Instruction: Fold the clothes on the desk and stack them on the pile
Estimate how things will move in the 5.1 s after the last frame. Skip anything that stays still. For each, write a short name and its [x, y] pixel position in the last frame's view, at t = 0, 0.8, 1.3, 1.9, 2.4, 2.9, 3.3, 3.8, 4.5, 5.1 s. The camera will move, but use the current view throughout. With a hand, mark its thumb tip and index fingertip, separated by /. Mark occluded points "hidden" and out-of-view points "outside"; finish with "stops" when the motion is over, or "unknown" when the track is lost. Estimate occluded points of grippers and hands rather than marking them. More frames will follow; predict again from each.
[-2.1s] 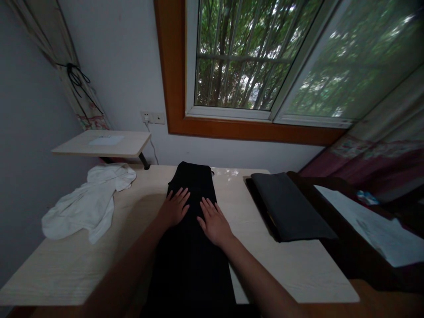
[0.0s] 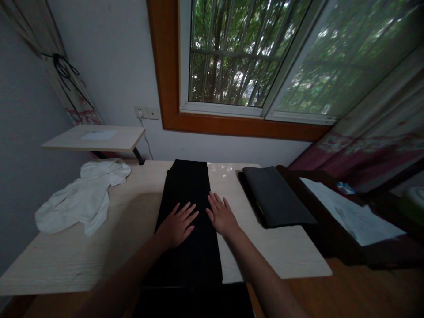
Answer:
black trousers: [187, 216] [186, 218] [188, 218] [188, 216] [190, 218] [191, 217] [190, 224] [190, 226] [190, 228] [187, 229]
left hand: [193, 227]/[200, 214] [148, 232]/[164, 225] [152, 230]/[169, 221] [156, 237]/[170, 234] [156, 215]/[161, 209] [165, 228]/[158, 202] [159, 228]/[165, 209] [164, 201]/[161, 194] [166, 208]/[163, 193] [164, 203]/[159, 190]
right hand: [208, 210]/[207, 197] [213, 212]/[207, 201] [220, 225]/[209, 213] [215, 238]/[208, 236] [218, 208]/[215, 212] [217, 226]/[216, 203] [218, 226]/[210, 206] [212, 200]/[210, 197] [210, 207]/[207, 197] [209, 205]/[204, 200]

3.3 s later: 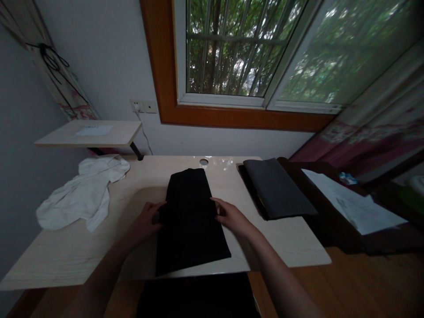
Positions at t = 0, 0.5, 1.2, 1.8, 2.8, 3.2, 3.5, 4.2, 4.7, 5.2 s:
black trousers: [191, 218] [191, 219] [191, 221] [188, 223] [190, 223] [192, 227] [192, 225] stops
left hand: [160, 223]/[165, 204] [164, 196]/[161, 189] [166, 203]/[163, 188] [164, 198]/[159, 186] [172, 196]/[167, 182] [167, 193]/[165, 177] [173, 192]/[166, 180] [185, 197]/[190, 185] [176, 197]/[177, 186] [153, 208]/[154, 199]
right hand: [219, 219]/[210, 199] [212, 194]/[210, 191] [210, 200]/[207, 191] [209, 199]/[204, 194] [211, 196]/[207, 191] [217, 189]/[211, 188] [211, 190]/[207, 186] [198, 194]/[195, 183] [205, 196]/[206, 184] [225, 207]/[222, 201]

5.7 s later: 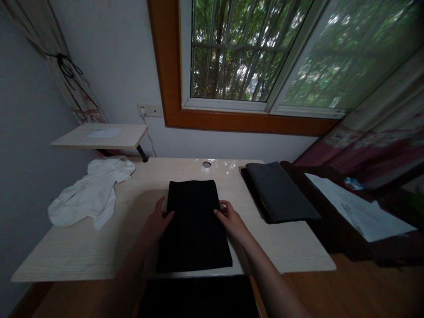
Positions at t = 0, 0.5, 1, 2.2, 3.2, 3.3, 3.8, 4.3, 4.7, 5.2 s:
black trousers: [194, 223] [194, 220] [195, 223] [192, 204] stops
left hand: [172, 211]/[163, 198] [179, 206]/[168, 191] [180, 204]/[171, 191] [174, 223]/[163, 196] [170, 203]/[163, 193] [171, 205]/[163, 193] [167, 204]/[164, 192] stops
right hand: [216, 210]/[217, 203] [210, 207]/[217, 190] [212, 207]/[214, 193] [221, 212]/[223, 193] [217, 200]/[217, 190] [217, 200]/[217, 190] [217, 201]/[216, 191] stops

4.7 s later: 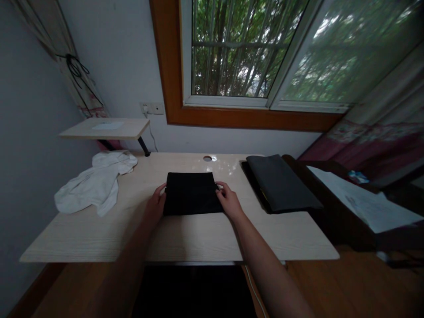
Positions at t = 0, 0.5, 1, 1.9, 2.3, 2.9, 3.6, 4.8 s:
black trousers: [192, 193] [192, 193] [191, 193] [192, 193] [191, 196] [191, 197] [192, 205] [192, 206]
left hand: [164, 193]/[165, 185] [165, 194]/[166, 185] [169, 195]/[167, 185] [170, 197]/[165, 183] [170, 196]/[165, 183] [171, 200]/[167, 184] [172, 199]/[168, 184] [175, 208]/[176, 191]
right hand: [217, 191]/[215, 184] [217, 191]/[215, 184] [217, 191]/[214, 184] [216, 191]/[214, 184] [215, 193]/[212, 185] [215, 196]/[214, 183] [218, 201]/[212, 186] [217, 196]/[213, 189]

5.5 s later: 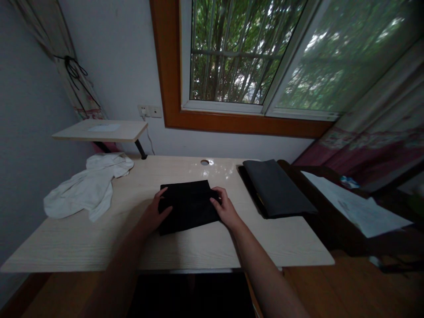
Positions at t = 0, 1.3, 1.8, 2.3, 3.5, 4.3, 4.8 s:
black trousers: [189, 206] [191, 211] [191, 207] [193, 213] [193, 212] stops
left hand: [170, 206]/[166, 188] [171, 208]/[169, 193] [171, 199]/[169, 186] [176, 205]/[167, 189] [166, 202]/[159, 191] [201, 216]/[202, 203] [192, 216]/[190, 201]
right hand: [212, 199]/[212, 190] [215, 200]/[215, 190] [214, 195]/[215, 187] [216, 199]/[217, 190] [215, 196]/[216, 190] [216, 196]/[216, 190] [222, 196]/[220, 188]

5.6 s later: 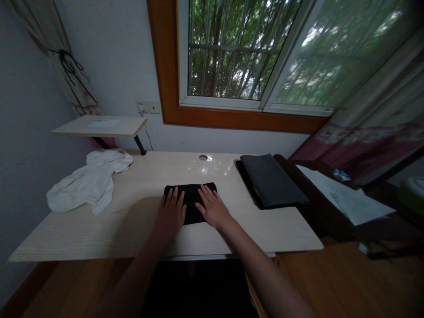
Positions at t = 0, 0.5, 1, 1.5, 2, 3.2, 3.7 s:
left hand: [184, 206]/[184, 193] [169, 203]/[173, 191] [156, 202]/[165, 190] [180, 222]/[188, 211] [177, 218]/[188, 205] [160, 198]/[159, 199] [179, 213]/[166, 187]
right hand: [196, 205]/[198, 191] [211, 205]/[208, 192] [222, 199]/[214, 194] [206, 220]/[201, 207] [216, 206]/[207, 198] [211, 210]/[213, 188] [223, 194]/[225, 181]

